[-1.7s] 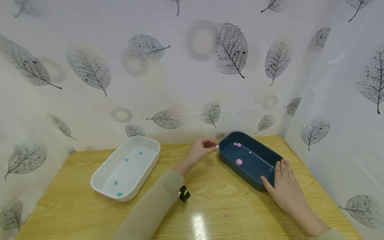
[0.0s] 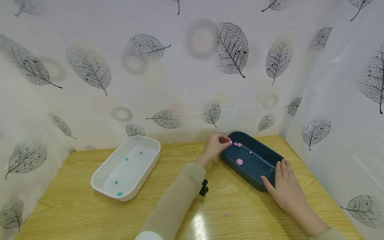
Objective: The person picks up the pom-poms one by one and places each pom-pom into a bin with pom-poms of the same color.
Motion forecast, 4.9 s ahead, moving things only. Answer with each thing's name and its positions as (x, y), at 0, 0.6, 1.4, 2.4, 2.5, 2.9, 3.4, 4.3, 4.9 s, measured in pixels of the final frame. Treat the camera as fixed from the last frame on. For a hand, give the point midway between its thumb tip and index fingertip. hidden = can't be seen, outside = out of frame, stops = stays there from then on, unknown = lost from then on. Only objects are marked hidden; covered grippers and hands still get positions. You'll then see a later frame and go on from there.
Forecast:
left hand: (231, 142) (231, 142) (224, 154) (228, 181) (229, 183) (230, 193) (229, 201) (230, 214) (230, 215)

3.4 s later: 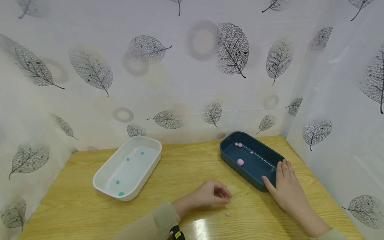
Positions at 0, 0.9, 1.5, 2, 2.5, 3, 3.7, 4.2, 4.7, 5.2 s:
small pink pom-pom: (228, 214) (228, 214) (229, 212) (230, 212) (232, 209) (234, 194) (237, 162) (237, 150) (236, 143) (235, 140)
left hand: (230, 201) (230, 214) (231, 215) (232, 215) (233, 211) (236, 195) (238, 163) (238, 150) (237, 143) (236, 140)

